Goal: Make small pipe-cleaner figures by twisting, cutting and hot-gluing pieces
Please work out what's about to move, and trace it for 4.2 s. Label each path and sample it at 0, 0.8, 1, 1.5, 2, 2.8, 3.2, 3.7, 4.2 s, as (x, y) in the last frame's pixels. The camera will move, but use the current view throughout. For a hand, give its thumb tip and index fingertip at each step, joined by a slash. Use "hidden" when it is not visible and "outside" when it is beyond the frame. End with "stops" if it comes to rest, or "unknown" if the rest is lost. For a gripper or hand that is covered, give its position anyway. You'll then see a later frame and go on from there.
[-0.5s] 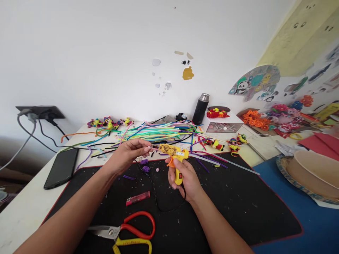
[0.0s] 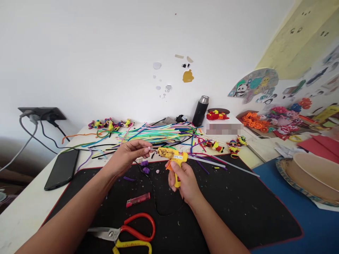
right hand: (172, 160)/(166, 167) (171, 161)/(169, 172) (171, 161)/(170, 172) stops

